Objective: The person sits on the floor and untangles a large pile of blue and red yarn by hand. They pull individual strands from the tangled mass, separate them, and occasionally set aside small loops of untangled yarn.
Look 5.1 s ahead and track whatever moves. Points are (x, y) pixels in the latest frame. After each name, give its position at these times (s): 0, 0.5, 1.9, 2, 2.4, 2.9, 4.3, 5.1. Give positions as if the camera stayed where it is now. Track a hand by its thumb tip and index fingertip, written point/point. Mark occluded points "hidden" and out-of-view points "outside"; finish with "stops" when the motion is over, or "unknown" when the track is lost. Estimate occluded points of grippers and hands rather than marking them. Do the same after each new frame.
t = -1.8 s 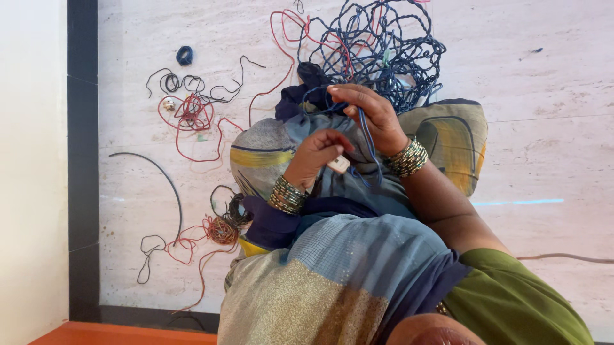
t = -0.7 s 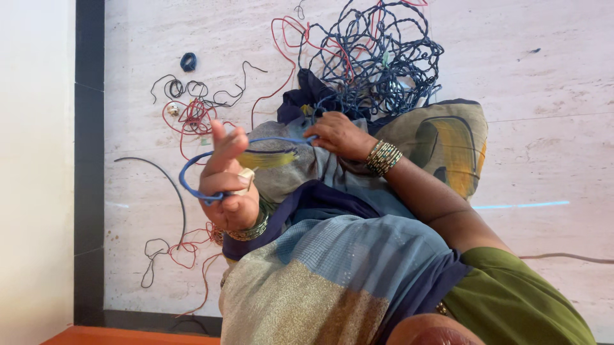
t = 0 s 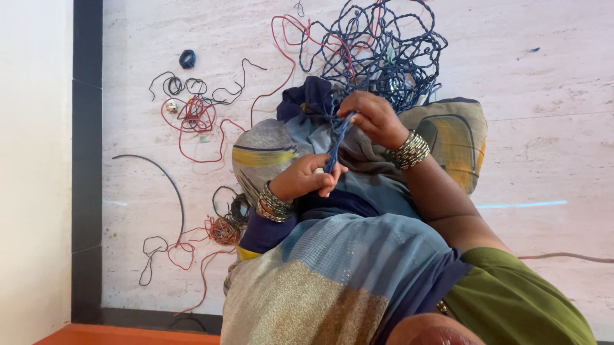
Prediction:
tangled blue twisted cord: (386, 59) (388, 58) (400, 60) (398, 61) (396, 63) (390, 61) (394, 60) (400, 57)
left hand: (332, 176)/(333, 180) (223, 208)/(247, 206) (271, 169)/(261, 166) (279, 170)/(269, 162) (289, 152)/(288, 155) (293, 181)/(296, 178) (272, 155)/(282, 155) (353, 152)/(348, 152)
right hand: (347, 120)/(342, 113) (336, 131)/(326, 105) (470, 51)/(486, 32) (454, 53)/(464, 34) (389, 81)/(390, 58) (352, 100)/(347, 91) (351, 125)/(348, 121) (362, 110)/(359, 97)

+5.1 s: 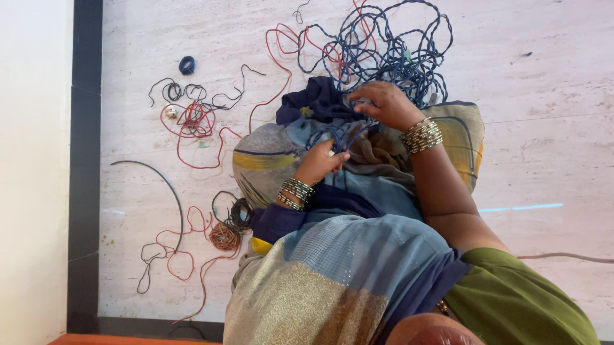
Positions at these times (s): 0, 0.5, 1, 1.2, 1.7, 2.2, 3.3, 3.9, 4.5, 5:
tangled blue twisted cord: (393, 59) (390, 62) (393, 61) (396, 60) (432, 57) (411, 55) (401, 62) (396, 59) (392, 58) (401, 54)
left hand: (348, 154)/(344, 154) (355, 170)/(345, 162) (344, 163)/(336, 155) (337, 159)/(332, 152) (334, 156)/(329, 148) (326, 145)/(322, 139) (234, 175)/(251, 140) (335, 192)/(333, 190) (217, 171)/(215, 125) (330, 140)/(328, 138)
right hand: (356, 112)/(353, 99) (365, 106)/(366, 72) (373, 92)/(376, 75) (392, 60)/(397, 54) (498, 25)/(499, 26) (417, 52)/(437, 27) (321, 153)/(322, 142) (324, 143)/(321, 128) (316, 124)/(315, 115) (343, 110)/(346, 94)

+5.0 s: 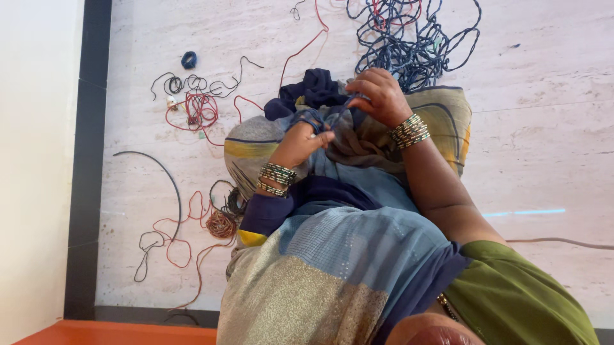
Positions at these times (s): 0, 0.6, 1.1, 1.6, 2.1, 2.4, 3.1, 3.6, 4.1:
tangled blue twisted cord: (405, 50) (402, 47) (406, 58) (419, 57) (426, 61) stops
left hand: (332, 134)/(330, 133) (277, 156)/(292, 158) (296, 125)/(299, 126) (279, 95)/(285, 100) (308, 118)/(312, 126) (324, 120)/(326, 129) (344, 135)/(350, 141) (337, 118)/(336, 126) (226, 90)/(217, 89)
right hand: (346, 104)/(350, 88) (391, 66)/(386, 60) (448, 15)/(446, 11) (397, 58)/(407, 33) (355, 104)/(352, 95) (359, 93)/(356, 84) (350, 127)/(329, 106) (347, 122)/(336, 115) (352, 115)/(349, 103)

